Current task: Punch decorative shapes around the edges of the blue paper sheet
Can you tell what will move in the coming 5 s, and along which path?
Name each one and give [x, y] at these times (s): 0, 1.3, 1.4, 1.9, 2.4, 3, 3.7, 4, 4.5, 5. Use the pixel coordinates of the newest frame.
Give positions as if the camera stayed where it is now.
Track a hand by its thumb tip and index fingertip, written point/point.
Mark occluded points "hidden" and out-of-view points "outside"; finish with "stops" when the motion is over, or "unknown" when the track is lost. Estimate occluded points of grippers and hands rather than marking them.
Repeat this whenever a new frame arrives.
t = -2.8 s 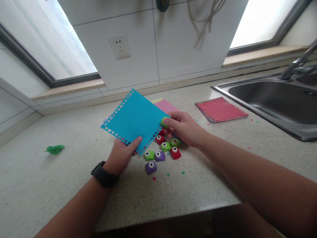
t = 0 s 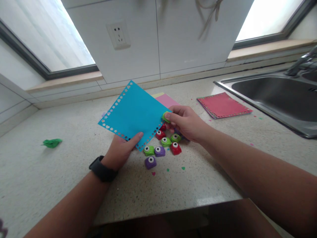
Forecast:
blue paper sheet: [135, 114] [132, 112] [132, 112] [138, 113] [140, 113] [138, 113] [136, 116] [132, 115] [123, 110] [122, 110]
green craft punch: [166, 117] [165, 122] [163, 126] hidden hidden [171, 132] stops
left hand: [143, 131]/[139, 119] [135, 127]/[136, 129] [135, 127]/[136, 129] [135, 127]/[136, 130] [136, 127]/[137, 129] [134, 126]/[136, 130] [133, 129]/[137, 132] [136, 128]/[136, 129] [131, 124]/[129, 124] [130, 123]/[129, 124]
right hand: [162, 115]/[166, 120] [163, 121]/[165, 123] [163, 125]/[163, 125] [165, 129]/[166, 127] [164, 127]/[165, 128] [170, 116]/[166, 120] [165, 114]/[166, 120] [173, 106]/[170, 108] [169, 124]/[167, 121] [158, 126]/[155, 125]

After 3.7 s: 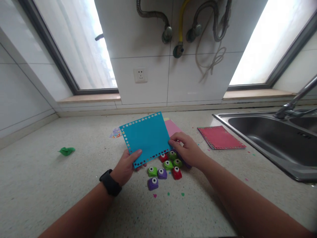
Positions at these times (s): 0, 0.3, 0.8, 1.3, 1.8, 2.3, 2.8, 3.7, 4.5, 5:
blue paper sheet: [146, 138] [143, 137] [137, 132] [136, 132] [138, 132] [139, 133] [139, 133] [131, 132] [129, 135] [130, 135]
purple craft punch: hidden hidden [165, 148] [165, 148] [165, 148] [165, 148] [166, 150] [204, 125] [208, 136] [211, 135]
left hand: [143, 150]/[144, 152] [145, 148]/[144, 149] [141, 144]/[139, 144] [141, 143]/[139, 144] [141, 144]/[139, 145] [143, 145]/[141, 144] [143, 145]/[141, 146] [141, 144]/[138, 142] stops
right hand: [170, 141]/[171, 145] [177, 134]/[174, 135] [172, 149]/[171, 145] [163, 150]/[160, 148] [170, 148]/[165, 146] [169, 147]/[160, 146] [159, 151]/[159, 149] [176, 136]/[179, 127] [165, 151]/[169, 140] [166, 149]/[168, 137]

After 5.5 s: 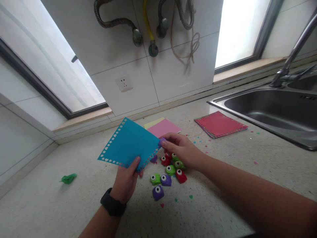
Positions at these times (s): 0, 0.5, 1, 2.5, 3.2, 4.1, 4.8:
purple craft punch: [162, 142] [159, 145] [159, 147] [159, 149] stops
left hand: [140, 157]/[137, 153] [141, 158]/[140, 156] [143, 158]/[141, 154] [144, 159]/[141, 154] [144, 157]/[141, 149] stops
right hand: [160, 142]/[159, 143] [160, 142]/[160, 146] [159, 143]/[161, 147] stops

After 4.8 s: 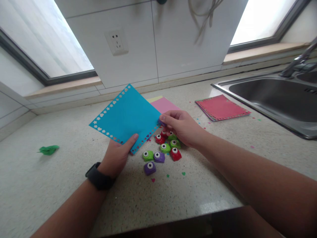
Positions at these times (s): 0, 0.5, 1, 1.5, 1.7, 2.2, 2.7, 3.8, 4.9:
blue paper sheet: [128, 118] [128, 118] [128, 117] [126, 117] [125, 117] [128, 119] [142, 122] [151, 109] [154, 99]
purple craft punch: [161, 121] [162, 121] [162, 122] [161, 121] [165, 116] [169, 126] hidden hidden hidden
left hand: [139, 133]/[135, 123] [139, 133]/[134, 122] [139, 133]/[133, 122] [139, 133]/[134, 122] [137, 132]/[137, 128] [134, 133]/[134, 127] [137, 136]/[137, 135] [130, 116]/[133, 119] [138, 114]/[140, 124]
right hand: [159, 117]/[162, 123] [158, 117]/[163, 124] [159, 117]/[163, 124] [158, 116]/[162, 122] [163, 110]/[163, 118] [165, 117]/[168, 122] [165, 121]/[165, 123] [170, 108]/[171, 115] [167, 109]/[174, 118]

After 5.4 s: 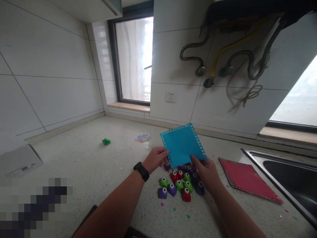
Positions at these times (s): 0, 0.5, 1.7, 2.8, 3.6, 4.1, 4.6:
blue paper sheet: [183, 145] [183, 144] [183, 143] [173, 136] [171, 134] [170, 135] [168, 138]
purple craft punch: [172, 189] [172, 189] [172, 189] [171, 188] [196, 152] [204, 154] [207, 156]
right hand: [191, 155]/[194, 164] [191, 156]/[194, 165] [191, 155]/[193, 163] [173, 192]/[173, 183] [198, 153]/[201, 151] [200, 157]/[209, 152] [203, 160]/[214, 153]

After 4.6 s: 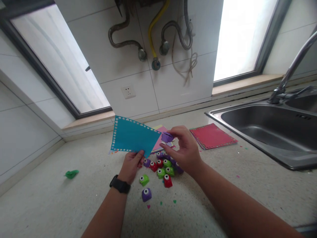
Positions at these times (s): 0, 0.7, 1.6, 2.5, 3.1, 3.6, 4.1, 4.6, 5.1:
blue paper sheet: [134, 136] [134, 137] [143, 133] [143, 134] [142, 133] stops
purple craft punch: [167, 138] [165, 140] [157, 148] [153, 156] [151, 157] stops
left hand: [143, 150]/[142, 161] [144, 151]/[144, 161] [147, 152]/[147, 162] [147, 153]/[149, 161] [148, 153]/[148, 162] [147, 153]/[146, 163] [147, 153]/[146, 163] [148, 153]/[146, 164] [149, 155]/[148, 164]
right hand: [162, 144]/[167, 134] [161, 145]/[164, 134] [154, 147]/[155, 149] [149, 154]/[153, 158] [148, 157]/[152, 159] [147, 157]/[151, 160] [147, 156]/[151, 160] [147, 157]/[152, 160] [147, 159]/[153, 160]

